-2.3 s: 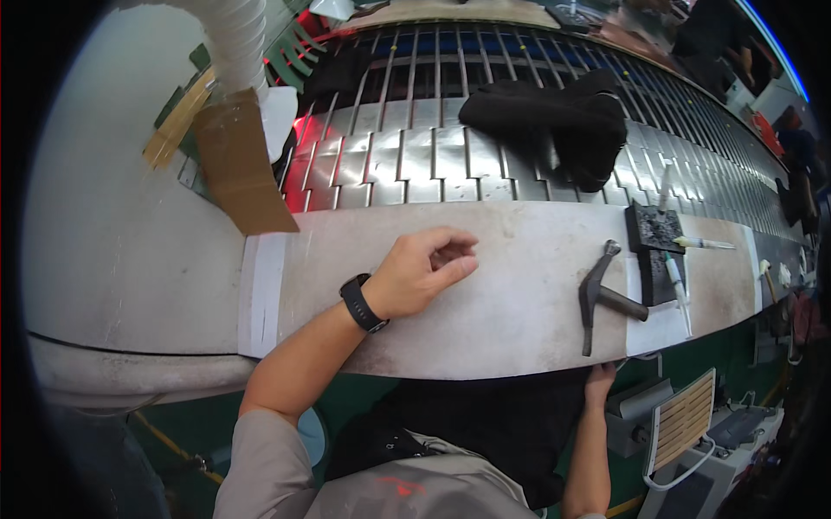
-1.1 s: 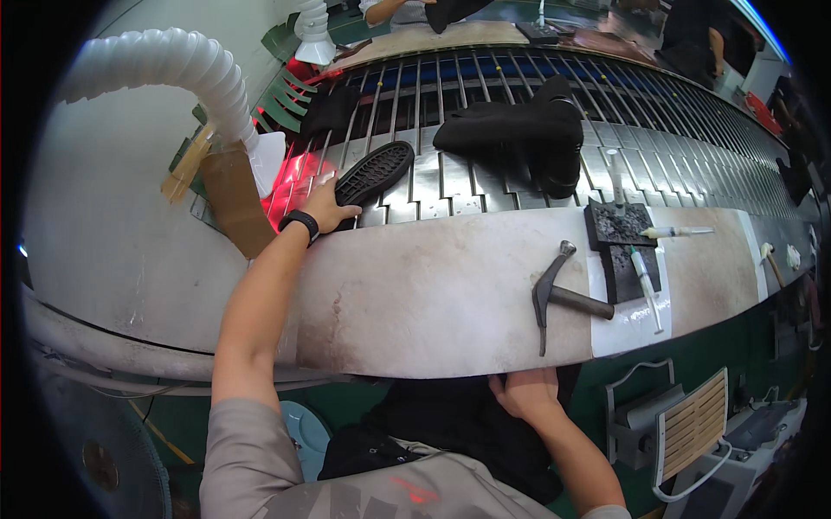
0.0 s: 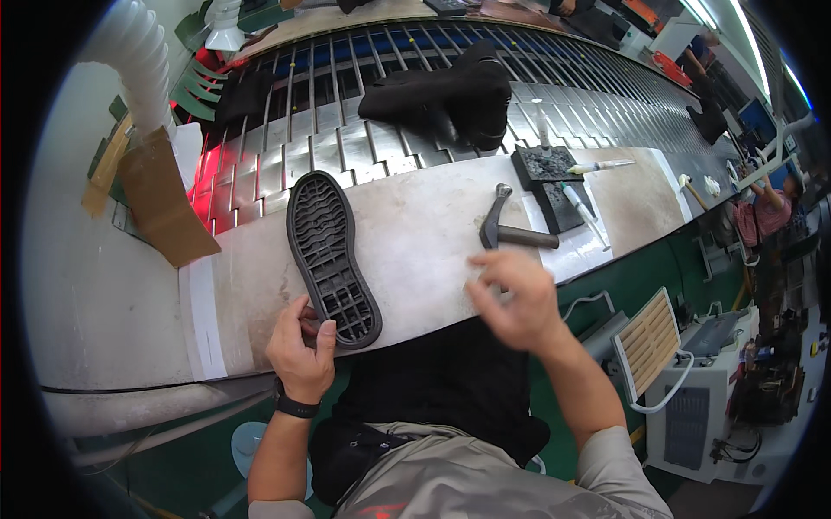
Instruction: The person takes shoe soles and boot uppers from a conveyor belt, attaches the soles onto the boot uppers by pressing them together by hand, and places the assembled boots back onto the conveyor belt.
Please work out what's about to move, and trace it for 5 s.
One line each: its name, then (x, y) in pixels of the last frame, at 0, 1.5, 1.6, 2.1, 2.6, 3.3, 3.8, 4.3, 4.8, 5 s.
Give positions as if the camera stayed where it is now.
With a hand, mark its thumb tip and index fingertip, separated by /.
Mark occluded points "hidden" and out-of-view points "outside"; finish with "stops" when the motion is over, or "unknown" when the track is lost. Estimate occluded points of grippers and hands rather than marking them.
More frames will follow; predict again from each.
black rubber shoe sole: (331, 259) (349, 230) stops
black suede boot upper: (243, 97) (255, 84) (244, 94) (247, 96) (302, 50) (378, 294) (302, 369) (273, 374) (513, 350) (515, 380)
left hand: (332, 316)/(306, 292) (264, 88)/(255, 91) (225, 75)/(218, 79) (225, 106)/(207, 96) (262, 98)/(246, 56) (410, 412)/(399, 390) (211, 301)/(229, 266) (129, 361)/(145, 281) (655, 443)/(650, 409) (518, 228)/(502, 183)
right hand: (471, 283)/(486, 282) (484, 227)/(488, 225) (480, 234)/(486, 232) (477, 235)/(488, 237) (462, 234)/(471, 232) (480, 270)/(434, 248) (504, 322)/(432, 292) (495, 328)/(435, 311) (535, 360)/(494, 348) (521, 358)/(490, 356)

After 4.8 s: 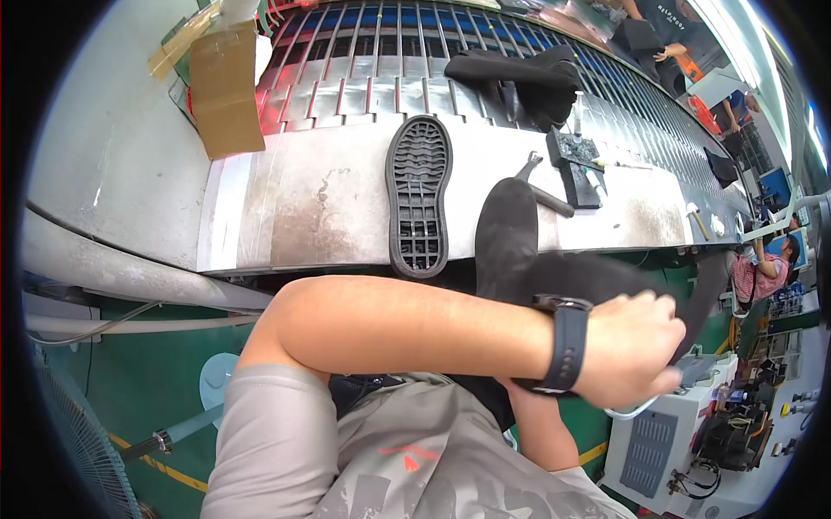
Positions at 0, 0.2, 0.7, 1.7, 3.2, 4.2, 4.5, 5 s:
black rubber shoe sole: (418, 195) (418, 195) (389, 260) (380, 292) (416, 265) (438, 239) (433, 248) (463, 246)
black suede boot upper: (545, 266) (527, 321) (521, 319) (510, 341) (454, 338) (464, 333) (462, 336) (477, 329)
left hand: (655, 379)/(651, 348) (556, 181)/(547, 145) (386, 172)/(397, 174) (331, 270)/(387, 207) (412, 347)/(455, 209) (451, 283)/(460, 202) (450, 284)/(464, 207) (444, 269)/(453, 213)
right hand: (542, 312)/(506, 295) (529, 309)/(499, 306) (541, 307)/(502, 301) (450, 340)/(429, 341) (399, 344)/(391, 340) (400, 348)/(399, 340) (399, 351)/(397, 343) (408, 336)/(407, 345)

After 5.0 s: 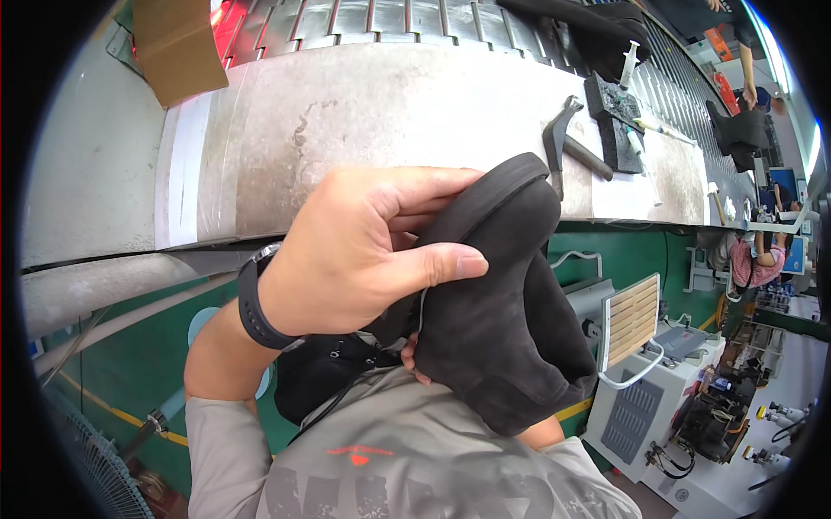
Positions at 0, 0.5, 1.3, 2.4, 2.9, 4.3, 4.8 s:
black rubber shoe sole: (478, 201) (478, 196) (497, 167) (498, 215) (528, 183) (534, 50) (527, 52)
black suede boot upper: (500, 324) (496, 325) (487, 323) (542, 316) (538, 312) (459, 68) (461, 54)
left hand: (474, 262)/(487, 176) (474, 248)/(473, 183) (491, 246)/(506, 118) (486, 264)/(492, 180) (474, 239)/(511, 192) (475, 96)/outside (473, 96)/outside
right hand: (409, 314)/(407, 323) (425, 305)/(418, 304) (431, 298)/(414, 289) (477, 297)/(436, 308) (500, 246)/(454, 251) outside outside

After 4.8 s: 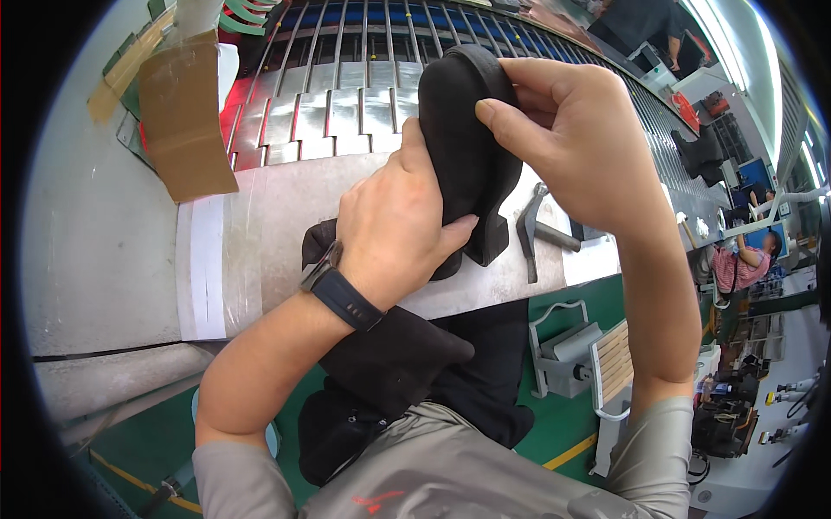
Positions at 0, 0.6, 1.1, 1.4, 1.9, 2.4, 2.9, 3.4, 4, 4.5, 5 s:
black rubber shoe sole: (500, 182) (474, 157) (459, 157) (467, 153) (484, 158) (500, 163) (486, 184) (528, 211) (490, 263) (495, 198) (490, 199)
black suede boot upper: (448, 188) (421, 247) (415, 248) (422, 248) (427, 255) (455, 198) (453, 179) (484, 182) (412, 308) (411, 215) (416, 209)
left hand: (457, 212)/(417, 117) (442, 201)/(408, 121) (440, 192)/(406, 119) (437, 189)/(416, 122) (444, 205)/(407, 115) (454, 215)/(415, 109) (449, 213)/(408, 111) (469, 239)/(436, 129) (346, 250)/(356, 224) (445, 159)/(394, 62) (435, 148)/(390, 83)
right hand: (487, 107)/(502, 101) (458, 176)/(464, 125) (451, 173)/(462, 147) (458, 177)/(467, 153) (528, 308)/(520, 283) (544, 113)/(542, 144) (467, 111)/(517, 145) (521, 49)/(556, 129) (522, 371)/(586, 284) (531, 221)/(476, 210) (495, 242)/(468, 212)

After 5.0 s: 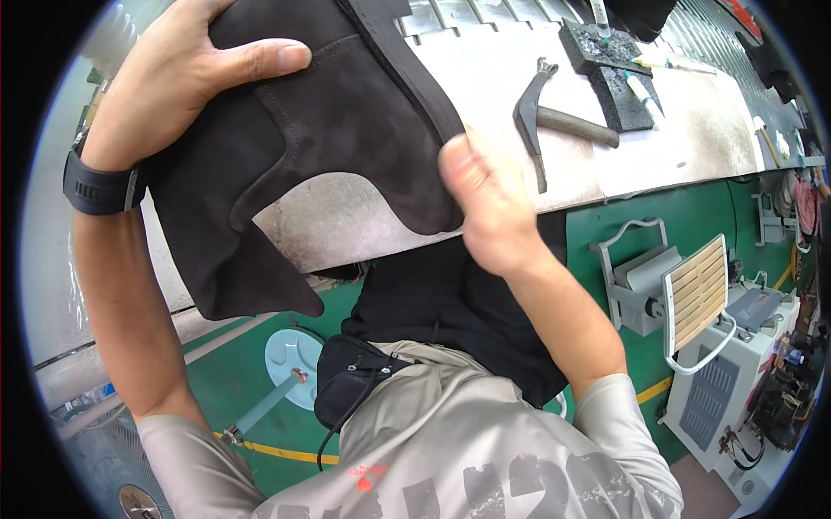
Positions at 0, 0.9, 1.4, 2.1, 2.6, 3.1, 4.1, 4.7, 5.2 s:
black rubber shoe sole: (422, 84) (385, 62) (441, 82) (448, 41) (504, 44) (616, 366) (491, 355) (421, 155) (462, 163)
black suede boot upper: (312, 130) (296, 148) (308, 140) (315, 57) (384, 66) (431, 413) (365, 333) (319, 174) (361, 180)
left hand: (296, 56)/(256, 20) (273, 81)/(241, 25) (312, 86)/outside (337, 123)/outside (374, 174)/outside (388, 452)/(339, 324) (399, 405)/(390, 354) (380, 241)/(371, 180) (424, 289)/(401, 183)
right hand: (434, 141)/(414, 110) (398, 80)/(412, 89) outside outside outside (686, 459)/(587, 94) (535, 457)/(542, 446) (423, 261)/(450, 136) (480, 217)/(487, 176)

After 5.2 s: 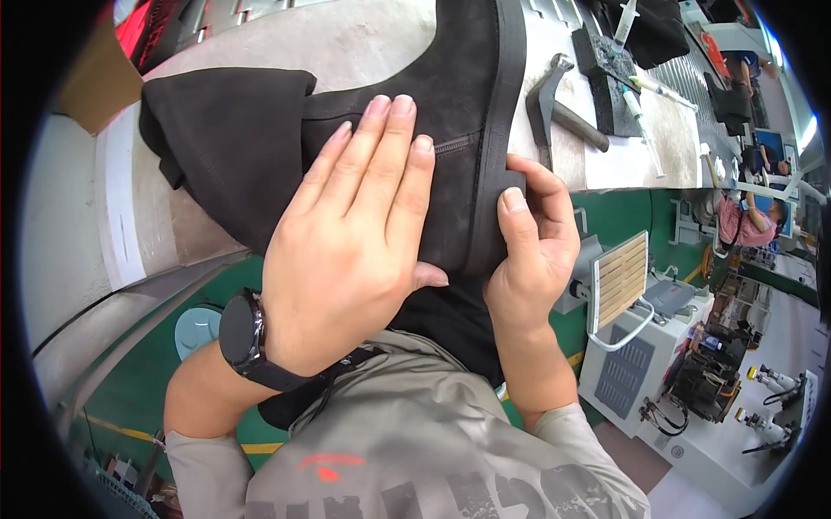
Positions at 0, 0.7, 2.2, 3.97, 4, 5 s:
black rubber shoe sole: (499, 130) (503, 119) (516, 105) (517, 114) (517, 115) (509, 95)
black suede boot upper: (364, 123) (363, 116) (381, 112) (434, 220) (441, 220) (409, 212)
left hand: (421, 264)/(429, 135) (433, 274)/(423, 139) (443, 270)/(423, 139) (495, 168)/(432, 49) (500, 165)/(437, 46) (534, 136)/(426, 67)
right hand: (503, 189)/(512, 149) (497, 185)/(514, 154) (474, 153)/(526, 178) (511, 70)/(488, 78) (508, 74)/(488, 81) outside

